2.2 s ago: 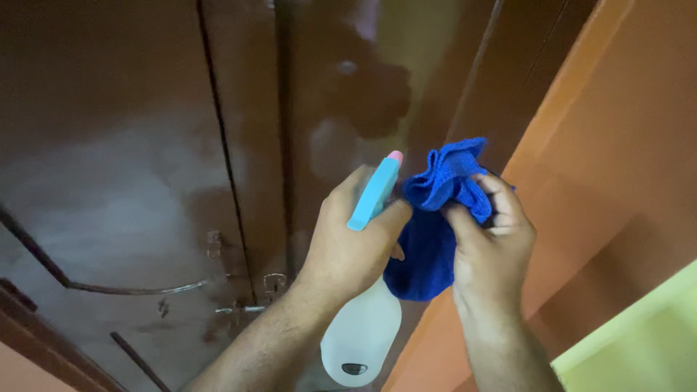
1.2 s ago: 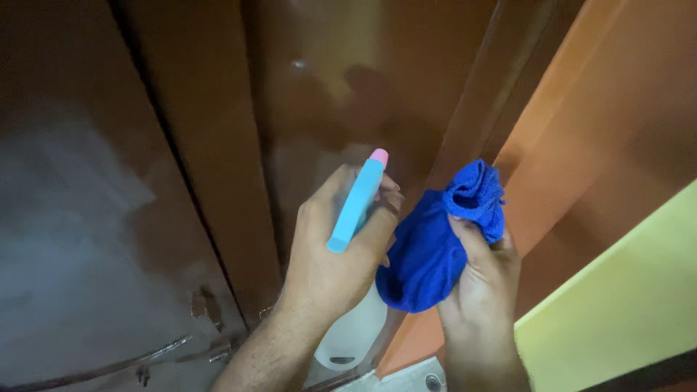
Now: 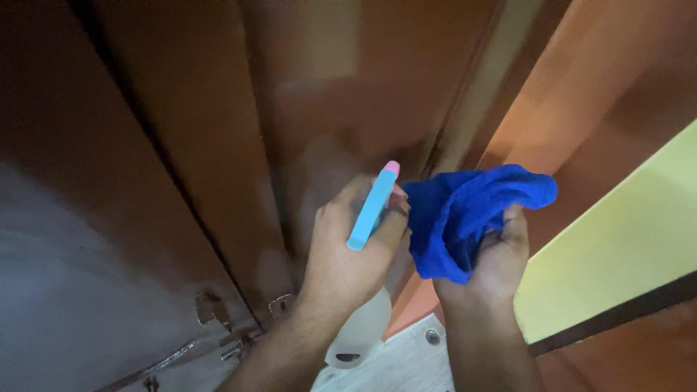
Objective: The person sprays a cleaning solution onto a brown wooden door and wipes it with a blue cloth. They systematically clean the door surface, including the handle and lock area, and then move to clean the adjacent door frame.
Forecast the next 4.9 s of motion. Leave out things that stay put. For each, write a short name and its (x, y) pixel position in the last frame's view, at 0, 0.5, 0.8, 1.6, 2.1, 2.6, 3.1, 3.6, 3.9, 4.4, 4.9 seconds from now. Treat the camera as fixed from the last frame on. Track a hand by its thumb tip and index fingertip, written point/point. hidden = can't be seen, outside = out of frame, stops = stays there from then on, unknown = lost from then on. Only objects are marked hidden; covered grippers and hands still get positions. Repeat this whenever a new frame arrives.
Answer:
white spray bottle with blue and pink nozzle: (363, 231) (371, 229) (361, 231) (358, 259) (353, 290) (345, 300) (350, 310) (347, 315) (332, 319) (323, 325) (322, 321)
blue cloth: (463, 215) (460, 172) (438, 149) (409, 205) (410, 265) (396, 275) (392, 284) (389, 281) (374, 283) (371, 282) (386, 269)
left hand: (398, 205)/(400, 200) (399, 208)/(398, 200) (386, 208)/(385, 203) (381, 242)/(382, 240) (371, 277)/(366, 270) (359, 287)/(359, 283) (362, 294)/(355, 292) (361, 304)/(353, 299) (346, 305)/(340, 299) (335, 308)/(330, 307) (335, 306)/(328, 305)
right hand: (516, 186)/(462, 191) (476, 154)/(473, 150) (409, 162)/(454, 143) (404, 215)/(420, 195) (412, 254)/(422, 240) (396, 266)/(407, 251) (393, 274)/(404, 264) (389, 268)/(397, 257) (373, 273)/(386, 258) (374, 271)/(392, 258) (389, 259)/(405, 248)

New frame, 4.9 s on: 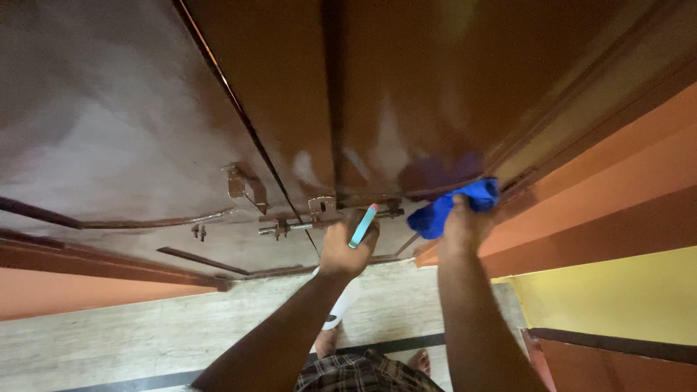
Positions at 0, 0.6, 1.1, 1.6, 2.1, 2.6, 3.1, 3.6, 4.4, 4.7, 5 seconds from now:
white spray bottle with blue and pink nozzle: (358, 236) (338, 233) (329, 225) (343, 224) (373, 229) (429, 232) (431, 226) (446, 221) (475, 223) (468, 221) (468, 218)
blue cloth: (449, 206) (405, 204) (384, 202) (414, 206) (457, 197) (482, 217) (470, 201) (500, 186) (513, 198) (525, 184) (521, 189)
left hand: (376, 227)/(370, 222) (354, 223)/(353, 216) (345, 213)/(349, 205) (359, 214)/(358, 206) (394, 222)/(393, 213) (446, 234)/(439, 230) (450, 221)/(444, 218) (465, 215)/(463, 206) (499, 220)/(490, 219) (489, 218)/(486, 213) (488, 216)/(487, 215)
right hand: (457, 196)/(481, 190) (397, 197)/(423, 196) (372, 202)/(394, 198) (423, 194)/(444, 189) (467, 187)/(505, 176) (488, 211)/(507, 193) (469, 199)/(489, 182) (504, 179)/(524, 181) (507, 199)/(530, 193) (528, 182)/(551, 180) (508, 188)/(538, 187)

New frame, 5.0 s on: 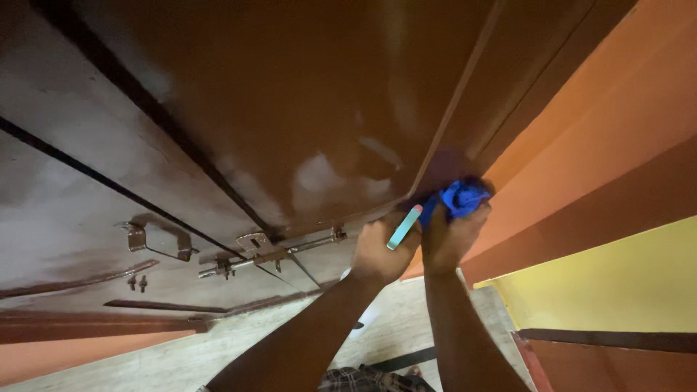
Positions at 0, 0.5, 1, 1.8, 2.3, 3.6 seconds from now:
white spray bottle with blue and pink nozzle: (397, 236) (393, 236) (390, 241) (389, 248) (381, 244) (367, 259)
blue cloth: (454, 199) (433, 218) (436, 211) (427, 218) (437, 221) (436, 243)
left hand: (415, 233)/(417, 231) (411, 230)/(410, 224) (409, 231)/(407, 230) (409, 238)/(408, 231) (401, 237)/(404, 234) (395, 253)/(404, 245)
right hand: (442, 200)/(470, 195) (424, 218)/(447, 202) (432, 206)/(454, 199) (417, 221)/(432, 215) (455, 208)/(440, 195) (462, 229)/(452, 203)

